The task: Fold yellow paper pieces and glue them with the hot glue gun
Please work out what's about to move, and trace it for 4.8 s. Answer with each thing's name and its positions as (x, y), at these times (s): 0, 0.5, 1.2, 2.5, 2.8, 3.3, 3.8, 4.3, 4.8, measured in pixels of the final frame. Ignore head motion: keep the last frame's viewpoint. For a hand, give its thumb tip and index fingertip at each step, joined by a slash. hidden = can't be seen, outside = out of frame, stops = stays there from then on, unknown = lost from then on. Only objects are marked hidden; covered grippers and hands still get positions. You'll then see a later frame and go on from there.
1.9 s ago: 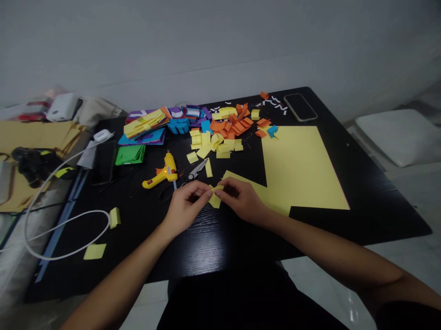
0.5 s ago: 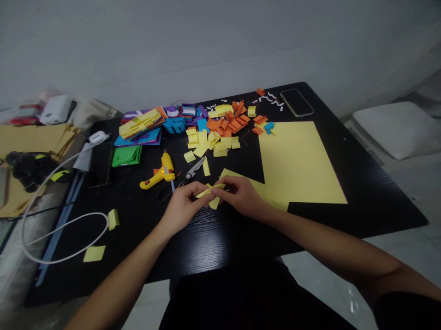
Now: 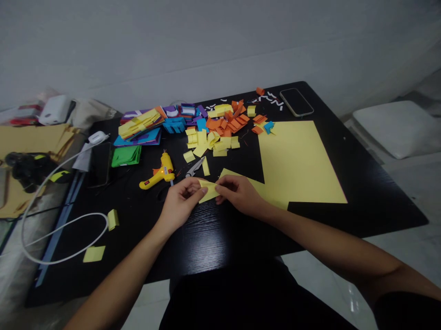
left hand: (211, 190)/(206, 188) (212, 190)/(209, 183) (210, 190)/(206, 181) (206, 189)/(204, 177) (207, 190)/(204, 178) (209, 190)/(209, 182) (209, 189)/(211, 183) stops
right hand: (212, 187)/(214, 190) (209, 188)/(213, 191) (213, 182)/(213, 191) (214, 184)/(211, 183) (211, 194)/(210, 178) (217, 185)/(215, 183) (220, 182)/(216, 182) (224, 179)/(221, 183) (223, 178)/(220, 179)

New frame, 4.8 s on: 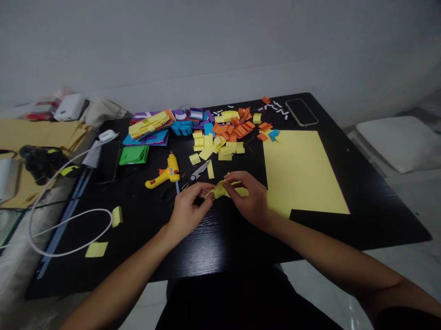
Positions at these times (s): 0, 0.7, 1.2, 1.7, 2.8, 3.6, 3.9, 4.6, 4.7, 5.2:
left hand: (212, 194)/(215, 188) (213, 194)/(216, 190) (213, 193)/(215, 187) (213, 194)/(214, 187) (212, 193)/(214, 196) (214, 193)/(214, 188) (213, 192)/(211, 190) (212, 192)/(212, 188) (212, 192)/(212, 188) (212, 191)/(208, 195)
right hand: (228, 181)/(225, 183) (227, 182)/(223, 184) (221, 186)/(221, 188) (220, 192)/(222, 194) (219, 194)/(220, 197) (220, 192)/(221, 182) (217, 197)/(219, 181) (217, 193)/(217, 187) stops

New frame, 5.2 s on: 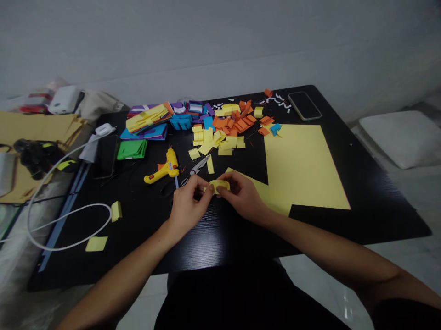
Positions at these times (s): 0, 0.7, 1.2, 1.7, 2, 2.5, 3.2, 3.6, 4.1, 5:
left hand: (211, 186)/(208, 190) (213, 188)/(210, 193) (212, 191)/(211, 192) (214, 187)/(214, 185) (214, 188)/(214, 187) (216, 188)/(214, 189) (213, 188)/(215, 190) (215, 187)/(215, 191) (215, 187)/(215, 189) (212, 184)/(212, 180)
right hand: (216, 188)/(218, 183) (216, 186)/(216, 181) (215, 185)/(216, 182) (217, 185)/(218, 181) (215, 187)/(218, 183) (215, 186)/(217, 184) (221, 189)/(216, 187) (222, 189)/(215, 189) (222, 189)/(215, 188) (220, 195)/(213, 192)

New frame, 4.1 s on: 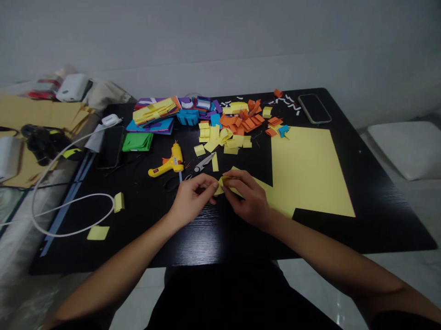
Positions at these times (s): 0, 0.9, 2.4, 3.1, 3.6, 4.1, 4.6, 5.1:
left hand: (220, 184)/(219, 187) (217, 181)/(217, 178) (216, 185)/(218, 185) (219, 189)/(212, 181) (217, 190)/(220, 185) (218, 188)/(217, 186) stops

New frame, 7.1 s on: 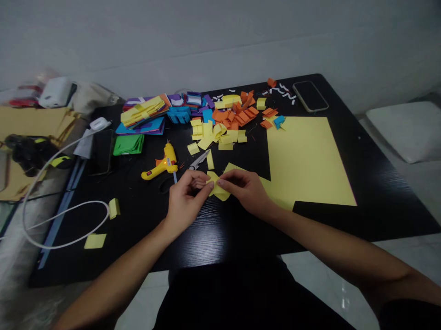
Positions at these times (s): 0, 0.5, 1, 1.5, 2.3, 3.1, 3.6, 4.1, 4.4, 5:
left hand: (213, 184)/(208, 180) (214, 186)/(210, 179) (213, 185)/(212, 180) (218, 188)/(213, 180) (219, 190)/(217, 191) (216, 187)/(213, 191) (218, 186)/(208, 178) stops

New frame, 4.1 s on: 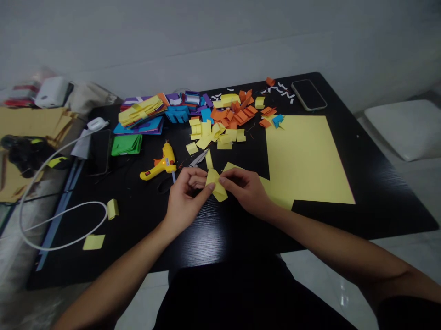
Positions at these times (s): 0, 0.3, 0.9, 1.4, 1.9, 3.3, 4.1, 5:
left hand: (215, 185)/(206, 176) (215, 186)/(206, 176) (217, 187)/(209, 176) (215, 184)/(207, 174) (209, 181)/(208, 173) (213, 199)/(213, 192) (205, 198)/(207, 199) (211, 189)/(210, 188)
right hand: (218, 180)/(218, 182) (218, 180)/(218, 182) (215, 182)/(218, 186) (219, 180)/(219, 184) (218, 187)/(213, 174) (214, 195)/(219, 195) (215, 197)/(216, 197) (213, 192)/(219, 188)

